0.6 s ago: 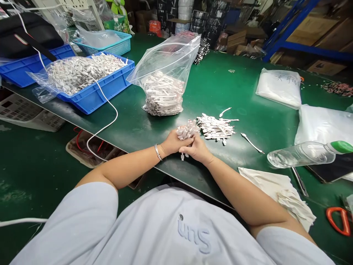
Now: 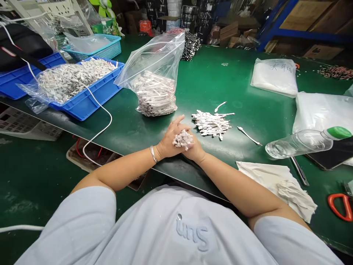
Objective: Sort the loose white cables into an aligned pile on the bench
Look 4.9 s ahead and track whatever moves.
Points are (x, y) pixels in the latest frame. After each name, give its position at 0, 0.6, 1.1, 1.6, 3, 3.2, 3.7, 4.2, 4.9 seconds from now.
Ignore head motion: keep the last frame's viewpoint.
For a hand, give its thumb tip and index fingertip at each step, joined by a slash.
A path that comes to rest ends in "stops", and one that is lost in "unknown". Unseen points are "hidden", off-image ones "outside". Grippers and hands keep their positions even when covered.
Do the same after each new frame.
bundle of short white cables: (183, 140) (200, 126) (204, 126) (204, 126) (191, 140) (189, 141) (179, 145) outside (163, 67)
clear zip bag of white cables: (156, 78) (156, 78) (156, 78) (156, 78) (156, 78) (156, 78) (156, 78) (149, 84) (155, 86)
left hand: (194, 147)/(191, 129) (178, 112)/(183, 114) (184, 118)/(189, 116) unknown
right hand: (172, 140)/(168, 134) (193, 119)/(192, 121) (191, 122)/(193, 120) (189, 124)/(189, 122) (186, 132)/(186, 132) (181, 133)/(182, 133) (170, 155)/(166, 145) (156, 75)/(147, 60) (169, 70)/(175, 76)

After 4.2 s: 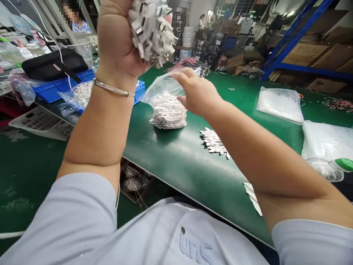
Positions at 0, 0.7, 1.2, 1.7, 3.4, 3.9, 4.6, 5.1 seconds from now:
bundle of short white cables: (152, 31) (182, 89) hidden hidden hidden hidden hidden hidden
single white cable: (257, 157) (257, 157) (257, 157) (257, 157) (257, 157) (244, 159) (222, 162) (221, 162)
left hand: outside (182, 100)/(179, 96) (174, 92)/(174, 84) (183, 105)/(181, 103) unknown
right hand: (177, 95)/(171, 83) (188, 92)/(193, 98) (198, 97)/(193, 91) (200, 89)/(204, 85) (252, 134)/(255, 131) (249, 163)/(243, 164) (225, 165)/(219, 166) (225, 166)/(219, 166)

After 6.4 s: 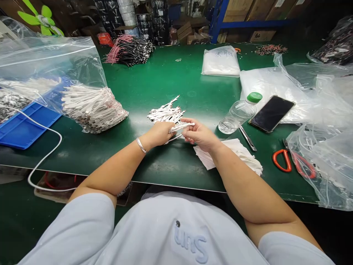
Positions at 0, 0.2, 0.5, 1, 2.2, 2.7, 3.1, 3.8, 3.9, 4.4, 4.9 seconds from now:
handful of short white cables: (178, 128) (175, 130) (173, 127) (159, 111) (171, 135) (172, 139) (172, 139) (175, 134) (175, 133) (176, 136) (174, 133)
left hand: (174, 132)/(173, 134) (173, 132)/(173, 133) (172, 130)/(171, 130) (163, 117)/(161, 122) (184, 128)/(183, 131) (187, 135)/(189, 140) (178, 123)/(176, 127) (176, 127)/(178, 129) stops
right hand: (179, 135)/(179, 119) (177, 128)/(180, 125) (185, 116)/(188, 123) (184, 121)/(190, 121) (176, 138)/(166, 133) (165, 154)/(164, 153) (162, 150)/(168, 154) (169, 138)/(169, 140) (172, 138)/(170, 138) (173, 139)/(169, 143) (173, 144)/(173, 144)

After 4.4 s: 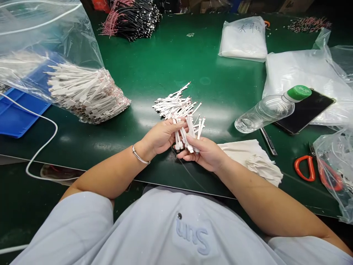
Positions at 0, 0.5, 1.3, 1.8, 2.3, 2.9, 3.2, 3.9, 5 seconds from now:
handful of short white cables: (187, 135) (185, 132) (186, 135) (185, 140) (185, 143) (182, 136) (183, 134) (184, 129) (189, 134)
left hand: (187, 123)/(190, 123) (186, 123)/(189, 125) (188, 129)/(192, 128) (191, 135)/(194, 127) (196, 140)/(196, 135) (183, 126)/(185, 122) (180, 121)/(187, 117) (178, 116)/(185, 114) (185, 122)/(193, 121)
right hand: (183, 137)/(178, 141) (183, 144)/(183, 144) (187, 147)/(184, 142) (183, 156)/(179, 156) (183, 163)/(182, 166) (186, 147)/(188, 148) (186, 138)/(187, 145) (181, 143)/(182, 145) (176, 151)/(177, 144)

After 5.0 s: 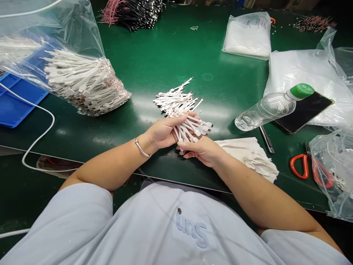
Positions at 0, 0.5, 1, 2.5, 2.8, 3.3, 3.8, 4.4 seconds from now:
handful of short white cables: (191, 129) (190, 132) (186, 128) (185, 131) (185, 130) (204, 145) (199, 132) (197, 137)
left hand: (187, 117)/(195, 115) (187, 117)/(194, 116) (182, 114)/(191, 112) (184, 117)/(191, 117) (185, 116)/(191, 117) (211, 194)/(229, 153) (216, 179)/(224, 130) (174, 149)/(174, 146)
right hand: (177, 145)/(178, 139) (184, 143)/(185, 143) (190, 133)/(189, 140) (200, 126)/(201, 134) (210, 117)/(210, 132) (208, 168)/(184, 144) (190, 149)/(184, 141) (191, 152)/(184, 144)

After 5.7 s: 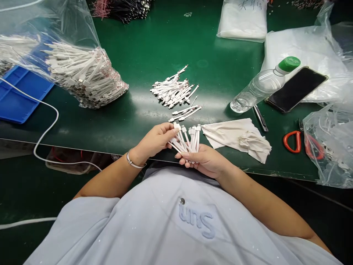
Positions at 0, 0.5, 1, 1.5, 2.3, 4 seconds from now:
handful of short white cables: (186, 141) (188, 141) (186, 144) (187, 142) (185, 144) (129, 123)
single white cable: hidden hidden (198, 140) (199, 137) (219, 124) (219, 123)
left hand: (185, 129)/(178, 135) (181, 129)/(180, 129) (200, 130)/(194, 131) (198, 127)/(195, 125) (224, 114)/(223, 108) (129, 127)/(131, 121)
right hand: (180, 155)/(178, 154) (182, 154)/(179, 153) (181, 155)/(178, 157) (183, 154)/(179, 157) (183, 157)/(179, 160) (199, 157)/(194, 159)

